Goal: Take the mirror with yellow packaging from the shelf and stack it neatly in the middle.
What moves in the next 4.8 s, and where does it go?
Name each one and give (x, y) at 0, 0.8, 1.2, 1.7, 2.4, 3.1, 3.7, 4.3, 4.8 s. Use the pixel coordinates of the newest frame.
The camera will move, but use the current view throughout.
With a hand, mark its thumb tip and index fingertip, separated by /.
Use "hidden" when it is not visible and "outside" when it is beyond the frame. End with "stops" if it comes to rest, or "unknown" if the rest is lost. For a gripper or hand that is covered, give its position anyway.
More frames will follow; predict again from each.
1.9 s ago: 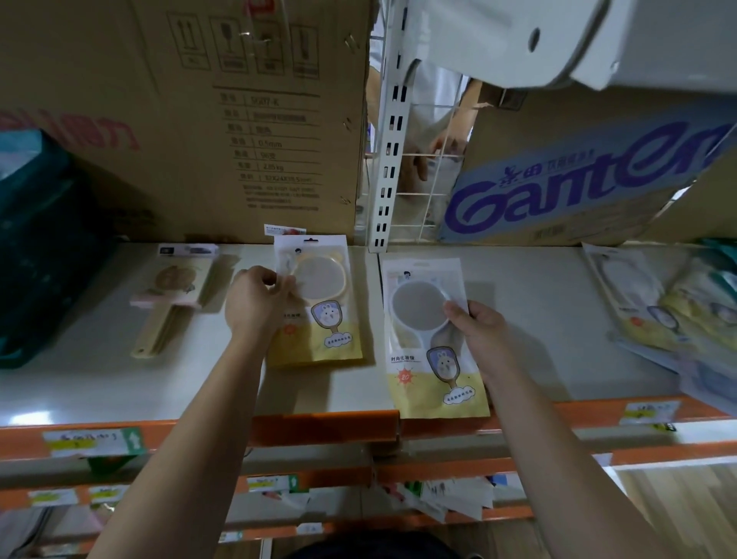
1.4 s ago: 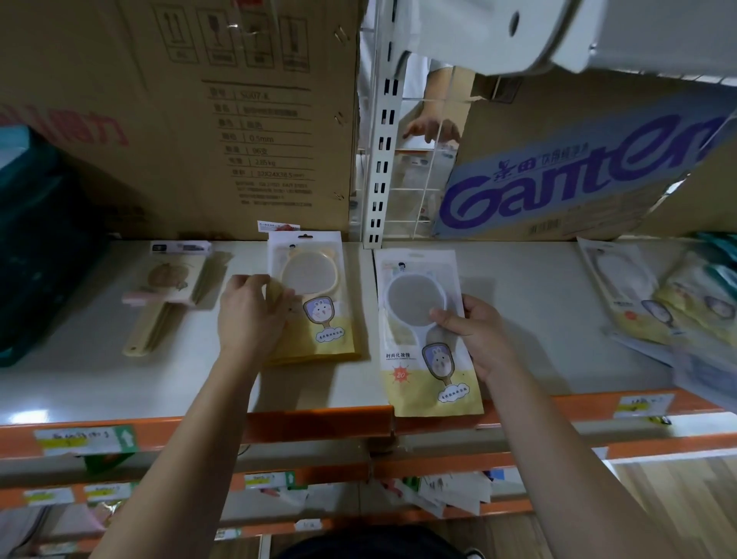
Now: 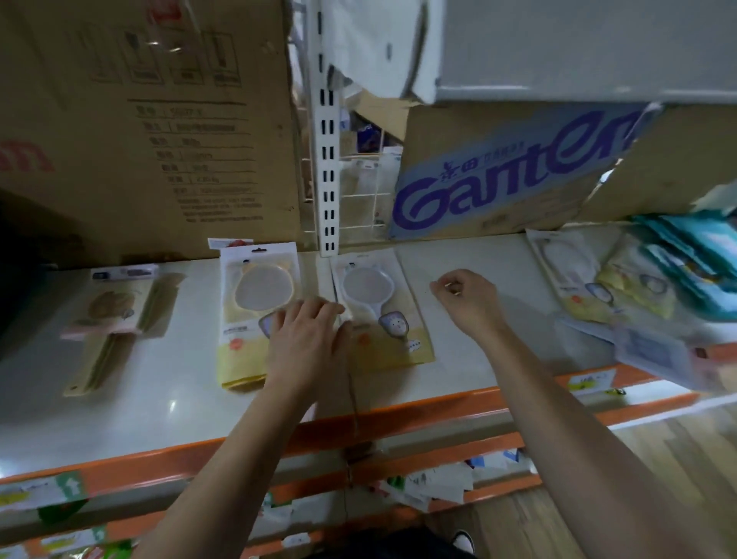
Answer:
pink-rimmed mirror in yellow packaging: (573, 274) (573, 274) (587, 278) (567, 262) (540, 270) (509, 292) (392, 304) (386, 300) (394, 302)
yellow-rimmed mirror in yellow packaging: (639, 272) (639, 272) (646, 274) (628, 271) (609, 288) (581, 272) (497, 304) (491, 326) (490, 330)
left hand: (346, 320)/(340, 308) (567, 281)/(544, 283) (600, 276)/(548, 260) (560, 246)/(552, 245) (522, 257)/(518, 259) (487, 268)/(485, 275) (366, 278)/(369, 291) (364, 276)/(345, 283) (371, 281)/(341, 282)
right hand: (432, 281)/(438, 281) (657, 278)/(651, 282) (669, 280)/(664, 284) (642, 281)/(634, 285) (627, 266)/(642, 262) (608, 250)/(599, 244) (520, 274)/(514, 271) (513, 300)/(512, 293) (514, 301)/(513, 295)

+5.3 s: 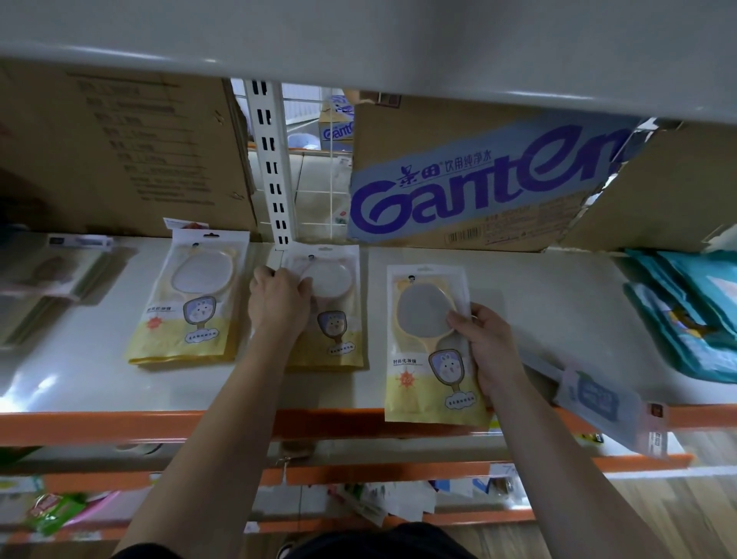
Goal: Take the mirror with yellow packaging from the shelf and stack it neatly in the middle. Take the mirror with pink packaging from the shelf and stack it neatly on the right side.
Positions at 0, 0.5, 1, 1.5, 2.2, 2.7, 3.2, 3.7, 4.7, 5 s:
yellow-rimmed mirror in yellow packaging: (431, 342) (305, 294) (200, 284) (194, 294) (200, 283) stops
square hand mirror in pink packaging: (600, 399) (600, 399) (600, 399) (600, 399) (600, 399) (600, 399) (600, 391) (610, 357) outside outside
left hand: (305, 276)/(287, 280) (169, 314)/(159, 303) (96, 333)/(108, 329) (95, 332)/(106, 330) (280, 300)/(281, 286) (533, 361)/(531, 344) (620, 401)/(602, 355) (613, 336)/(595, 333) outside/(734, 339) outside/(716, 335)
right hand: (446, 316)/(449, 309) (319, 271)/(323, 268) (204, 260)/(237, 248) (202, 275)/(230, 267) (370, 276)/(375, 272) (616, 352)/(611, 344) (715, 375)/(702, 368) (720, 364)/(710, 356) outside outside

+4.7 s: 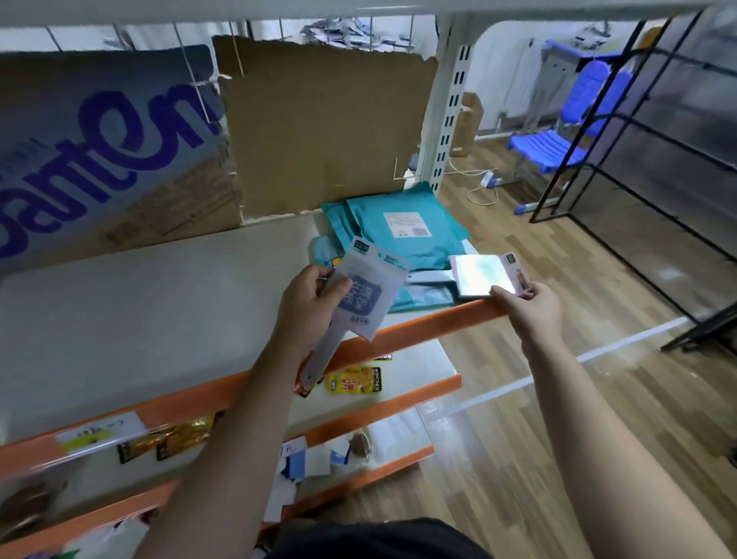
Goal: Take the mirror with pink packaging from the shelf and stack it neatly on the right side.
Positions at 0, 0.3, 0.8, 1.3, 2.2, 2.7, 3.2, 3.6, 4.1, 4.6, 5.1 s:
square hand mirror in pink packaging: (359, 296) (359, 293) (229, 306) outside outside outside outside outside outside hidden hidden
square hand mirror in pink packaging: (481, 275) (486, 264) (345, 258) (15, 384) outside outside outside outside outside outside outside
left hand: (348, 274)/(341, 275) (345, 276)/(337, 275) (204, 321)/(200, 308) outside outside outside outside outside outside outside outside
right hand: (491, 287)/(509, 289) (503, 280)/(515, 269) (366, 239)/(361, 248) (42, 344)/(19, 360) outside outside outside outside outside outside outside

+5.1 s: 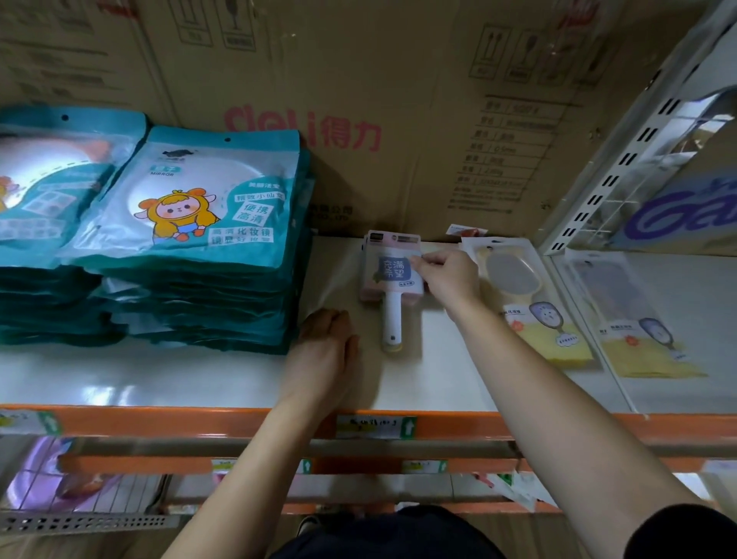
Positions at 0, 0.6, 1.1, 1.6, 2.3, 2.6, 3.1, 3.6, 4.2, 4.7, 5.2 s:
left hand: (352, 337)/(345, 322) (487, 335)/(486, 311) outside outside outside outside outside outside outside outside outside
right hand: (412, 256)/(416, 259) (577, 311)/(565, 298) outside outside outside outside outside outside outside outside outside

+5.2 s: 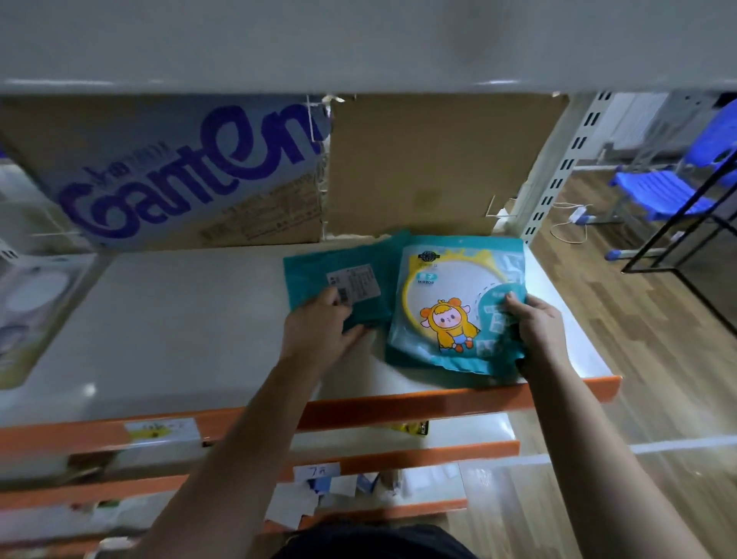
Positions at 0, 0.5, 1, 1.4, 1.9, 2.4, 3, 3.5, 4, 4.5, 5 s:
yellow round mirror in teal pouch: (458, 303) (468, 279) (441, 303) (377, 307) (138, 308) outside outside outside outside outside outside
dark round mirror in teal pouch: (346, 285) (336, 233) (319, 315) (260, 321) outside outside outside outside outside outside outside
left hand: (365, 319)/(353, 303) (291, 245)/(291, 263) (263, 297)/(275, 319) (223, 341)/(223, 337) outside outside outside outside outside outside outside
right hand: (501, 295)/(495, 299) (504, 295)/(491, 298) (483, 301)/(476, 298) (423, 296)/(410, 295) (149, 317)/(136, 326) outside outside outside outside outside outside

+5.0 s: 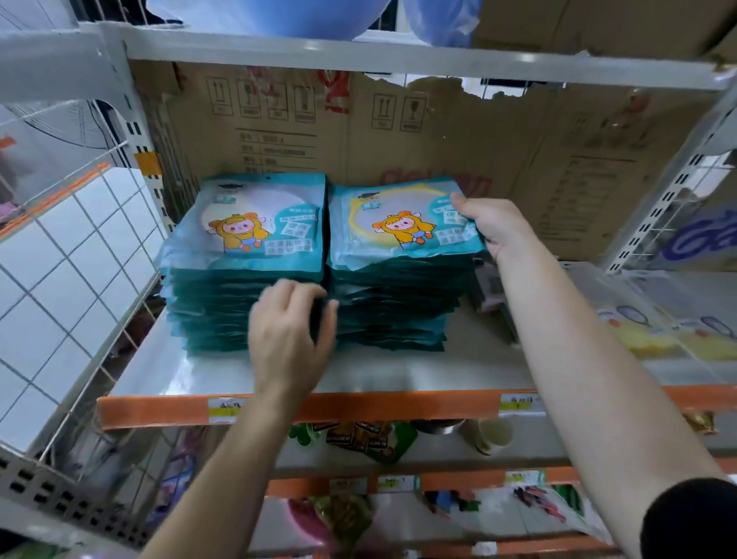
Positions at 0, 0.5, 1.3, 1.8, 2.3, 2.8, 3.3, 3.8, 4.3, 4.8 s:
yellow round mirror in teal pouch: (401, 221) (386, 219) (368, 223) (368, 223) hidden hidden hidden hidden hidden hidden
left hand: (330, 299)/(318, 297) (356, 354)/(348, 355) (494, 356)/(487, 346) outside outside outside outside outside outside outside
right hand: (444, 204)/(446, 214) (417, 216)/(435, 210) (557, 312)/(550, 307) outside outside outside outside outside outside outside

